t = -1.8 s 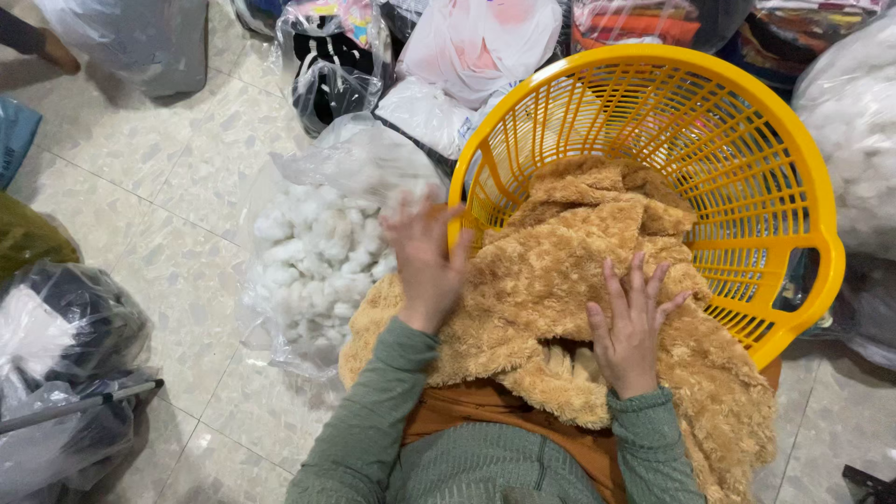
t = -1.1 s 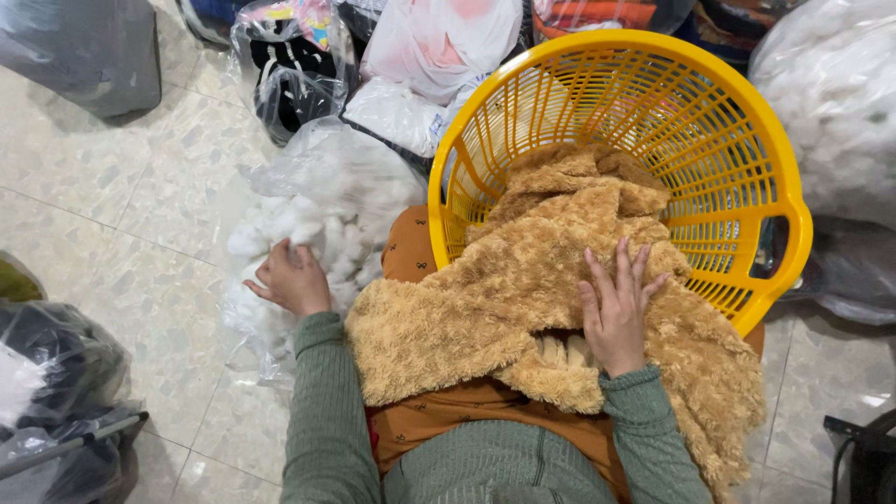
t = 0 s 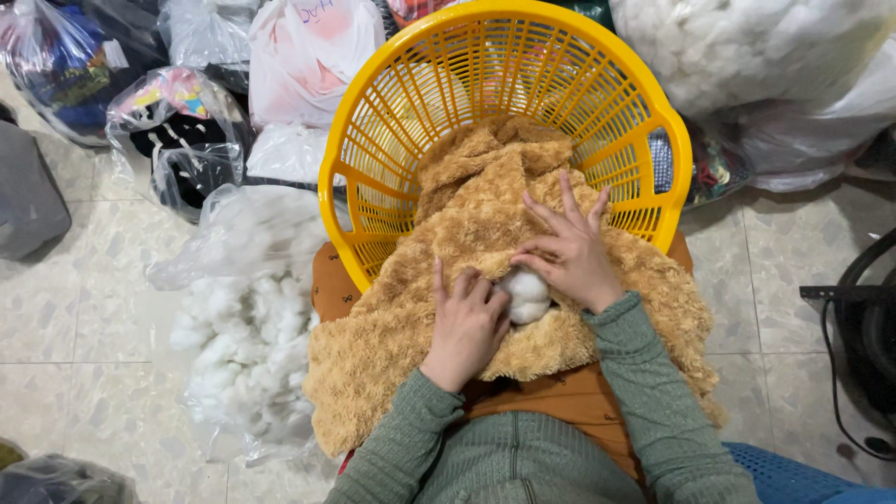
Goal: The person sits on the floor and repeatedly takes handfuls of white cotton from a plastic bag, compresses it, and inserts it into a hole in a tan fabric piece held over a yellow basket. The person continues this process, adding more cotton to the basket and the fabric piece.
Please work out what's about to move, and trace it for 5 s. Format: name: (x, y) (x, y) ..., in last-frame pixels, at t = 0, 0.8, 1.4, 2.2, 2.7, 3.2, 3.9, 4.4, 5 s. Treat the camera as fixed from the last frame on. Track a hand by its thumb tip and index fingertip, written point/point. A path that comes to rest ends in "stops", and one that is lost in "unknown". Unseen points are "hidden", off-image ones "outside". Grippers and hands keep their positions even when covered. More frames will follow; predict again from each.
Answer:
small white cotton clump: (525, 295) (496, 284) (497, 295) (490, 289) (490, 289) (490, 289) hidden hidden hidden
white cotton handful: hidden hidden hidden (248, 300) (236, 310) (344, 277) (518, 275) (506, 281) (507, 281)
left hand: (512, 315)/(507, 299) (467, 289)/(476, 254) (477, 289)/(478, 276) (296, 309)/(276, 295) (230, 327)/(230, 327) (303, 291)/(300, 287) (492, 292)/(495, 275) (512, 328)/(508, 302) (523, 326)/(515, 299)
right hand: (513, 263)/(520, 258) (505, 255)/(511, 253) (513, 247)/(518, 246) (510, 245)/(517, 243) (510, 243)/(515, 242) (515, 240)/(521, 242) (516, 248)/(519, 246) stops

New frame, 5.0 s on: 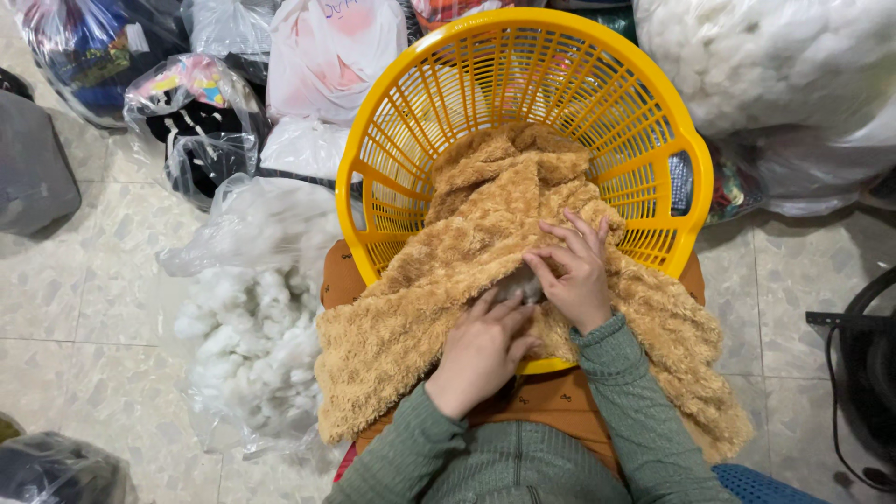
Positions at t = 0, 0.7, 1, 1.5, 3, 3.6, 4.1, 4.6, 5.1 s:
large white cotton bunch: hidden hidden hidden (226, 316) (266, 328) (258, 327) (191, 350) (267, 207) (491, 129)
left hand: (533, 334)/(525, 307) (534, 359)/(516, 360) (530, 313)/(524, 298) (525, 335)/(524, 314) (292, 362)/(215, 326) (257, 355)/(241, 332) (207, 374)/(181, 364) (274, 262)/(261, 243) (470, 175)/(474, 125)
right hand: (527, 258)/(534, 259) (526, 270)/(533, 268) (527, 268)/(532, 266) (510, 277)/(512, 253) (331, 350)/(281, 291) (309, 333)/(283, 312) (275, 343)/(240, 332) (356, 264)/(326, 235) (516, 196)/(532, 139)

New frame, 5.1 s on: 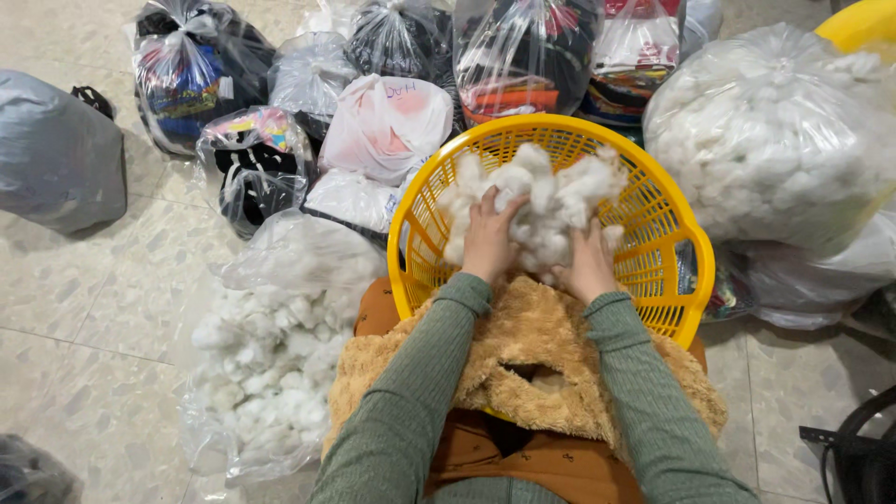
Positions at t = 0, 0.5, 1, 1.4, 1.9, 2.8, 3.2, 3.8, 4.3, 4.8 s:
large white cotton bunch: (536, 207) (628, 234) stops
large white cotton bunch: hidden hidden (257, 303) (285, 312) (309, 306) (225, 350) (155, 356) (493, 156) (543, 213) (549, 199)
left hand: (514, 241)/(526, 201) (476, 253)/(464, 208) (294, 333)/(253, 312) (295, 338)/(228, 300) (297, 326)/(284, 310) (228, 388)/(215, 373) (167, 371)/(168, 354) (475, 215)/(460, 162) (492, 257)/(478, 210) (533, 254)/(530, 209)
right hand: (549, 268)/(570, 221) (480, 258)/(511, 204) (298, 346)/(279, 309) (330, 335)/(336, 293) (330, 316)/(327, 301) (287, 371)/(254, 329) (225, 398)/(204, 309) (516, 221)/(532, 148) (581, 257)/(595, 214) (570, 300)/(588, 270)

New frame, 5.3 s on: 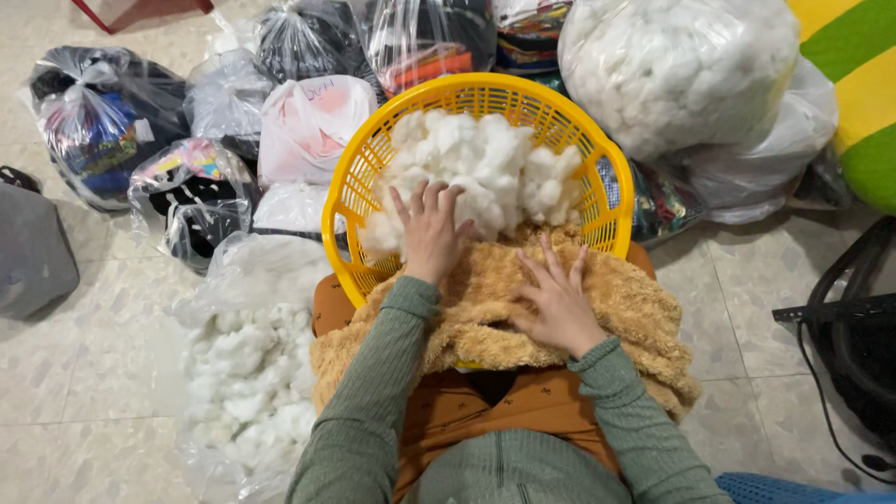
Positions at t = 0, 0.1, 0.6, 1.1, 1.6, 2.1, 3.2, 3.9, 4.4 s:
small white cotton tuft: hidden (483, 212) (461, 234) (510, 313) (479, 311) (487, 308) (491, 309) hidden hidden
small white cotton tuft: hidden hidden hidden hidden hidden hidden (446, 223) (489, 312) (484, 316)
left hand: (468, 224)/(463, 192) (476, 224)/(481, 185) (446, 255)/(453, 229) (495, 325)/(496, 303) (463, 341)/(444, 277) (475, 303)/(466, 284) (446, 238)/(442, 215) (485, 314)/(472, 315) (493, 227)/(487, 205)
right hand: (511, 319)/(516, 302) (513, 306)/(520, 303) (517, 281)/(529, 281) (515, 279)/(524, 283) (494, 306)/(492, 301) (502, 291)/(499, 284) stops

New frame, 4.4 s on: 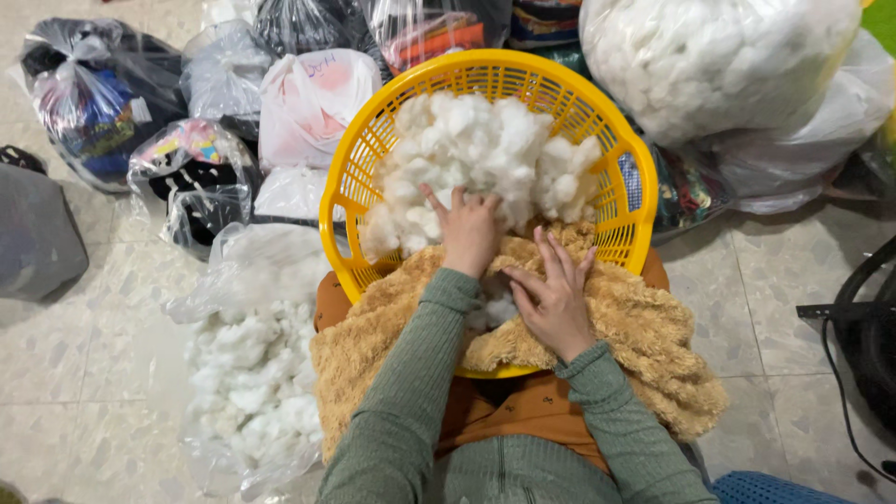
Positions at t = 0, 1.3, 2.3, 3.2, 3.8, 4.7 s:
small white cotton tuft: (497, 210) (490, 305) (476, 312) hidden hidden hidden
small white cotton tuft: hidden hidden (453, 212) (502, 295) (478, 313) (478, 313)
left hand: (503, 217)/(497, 194) (480, 320)/(467, 327) (450, 214)/(445, 203) (498, 307)/(492, 303) (441, 299)/(448, 277) (424, 240)/(432, 214)

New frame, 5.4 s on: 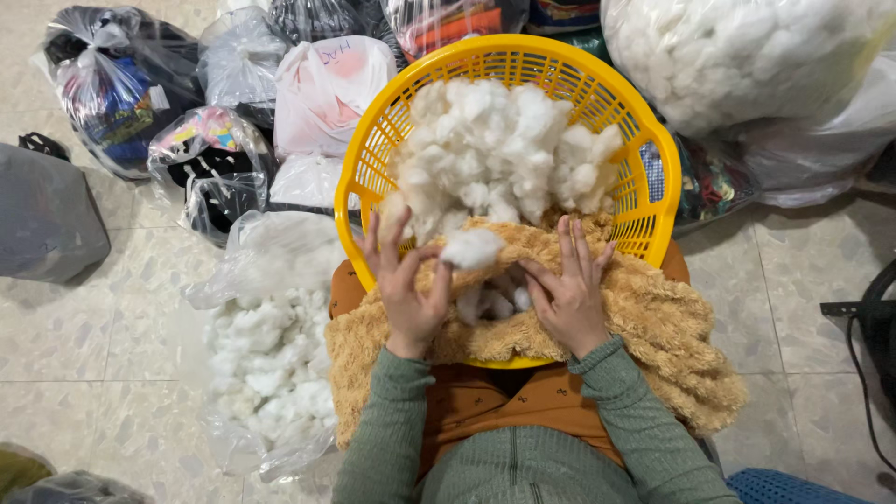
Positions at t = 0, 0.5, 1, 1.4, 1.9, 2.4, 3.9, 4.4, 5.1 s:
tan plush fabric piece: (518, 297) (518, 299) (518, 298) (516, 298) (518, 298) (520, 298) (484, 299) (507, 299) (533, 298)
small white cotton tuft: (472, 249) (510, 300) (504, 297) (502, 301) (510, 311) (525, 304) hidden (509, 297) (509, 297)
left hand: (443, 259)/(441, 260) (491, 316)/(487, 316) (472, 298)/(460, 251) (482, 300)/(464, 262) (493, 352)/(475, 352) (515, 325)/(514, 312) (495, 319)/(488, 310) (487, 302)/(478, 303) (501, 316)/(494, 310)
right hand: (528, 279)/(523, 267) (529, 278)/(522, 266) (510, 301)/(521, 271) (522, 295)/(520, 271) (546, 317)/(526, 280) (538, 306)/(519, 271) (510, 309)/(511, 259) (527, 293)/(513, 268) (526, 305)/(515, 267)

